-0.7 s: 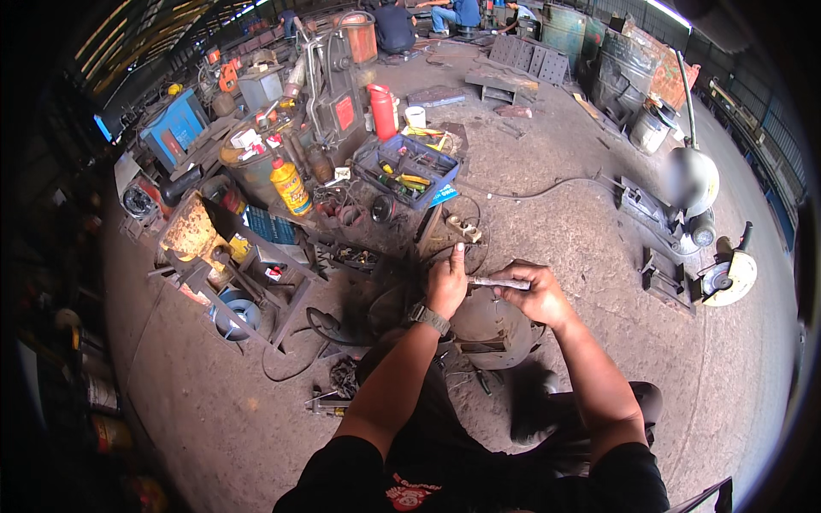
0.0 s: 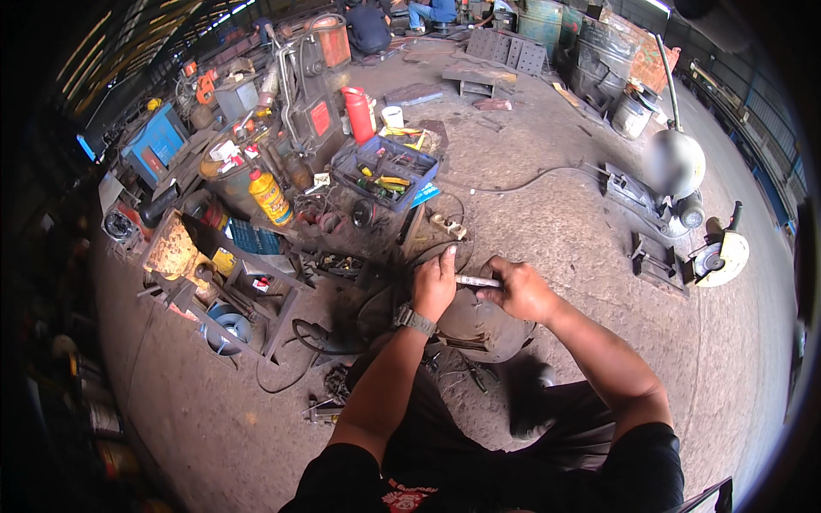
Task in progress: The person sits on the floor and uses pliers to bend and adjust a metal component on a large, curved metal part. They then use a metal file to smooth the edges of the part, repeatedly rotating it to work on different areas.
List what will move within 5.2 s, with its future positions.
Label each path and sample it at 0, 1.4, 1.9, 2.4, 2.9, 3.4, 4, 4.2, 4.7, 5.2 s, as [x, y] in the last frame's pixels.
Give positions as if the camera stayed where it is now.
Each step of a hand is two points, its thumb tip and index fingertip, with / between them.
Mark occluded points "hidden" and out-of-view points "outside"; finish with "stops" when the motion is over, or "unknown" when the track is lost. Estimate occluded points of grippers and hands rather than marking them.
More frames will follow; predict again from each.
brown-grey welding helmet shell: [485, 326] [485, 326] [476, 287] [520, 270] [514, 265] [502, 258] [481, 276] [489, 287] [501, 307] [500, 311]
left hand: [451, 249]/[449, 269] [426, 249]/[419, 264] [398, 240]/[408, 247] [457, 259]/[457, 250] [465, 262]/[453, 235] [481, 284]/[479, 290] [464, 277]/[468, 273] [475, 283]/[478, 279] [496, 303]/[493, 299] [495, 295]/[492, 300]
right hand: [484, 290]/[490, 281] [451, 216]/[457, 211] [564, 281]/[524, 287] [567, 311]/[573, 291] [551, 319]/[557, 301] [525, 319]/[534, 299] [527, 327]/[523, 316] [540, 315]/[532, 308] [534, 318]/[538, 305] [539, 314]/[541, 301]

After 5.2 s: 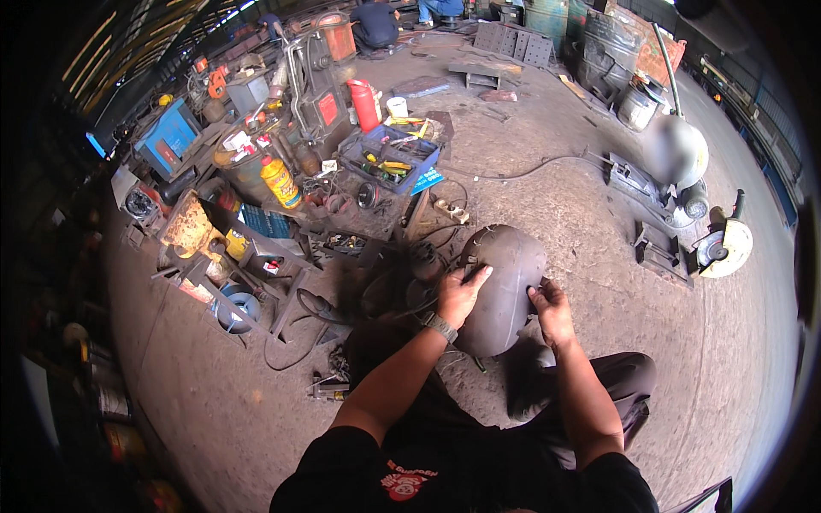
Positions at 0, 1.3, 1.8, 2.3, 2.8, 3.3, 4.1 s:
brown-grey welding helmet shell: [496, 289] [464, 315] [464, 317] [436, 299] [436, 304] [431, 306] [431, 311]
left hand: [486, 267]/[485, 273] [472, 310]/[466, 312] [469, 321]/[463, 320] [461, 313]/[457, 312] [460, 316]/[459, 319] [450, 318]/[448, 321] [451, 330]/[447, 327]
right hand: [530, 289]/[534, 277] [540, 340]/[543, 324] [537, 340]/[541, 322] [531, 349]/[533, 330] stops

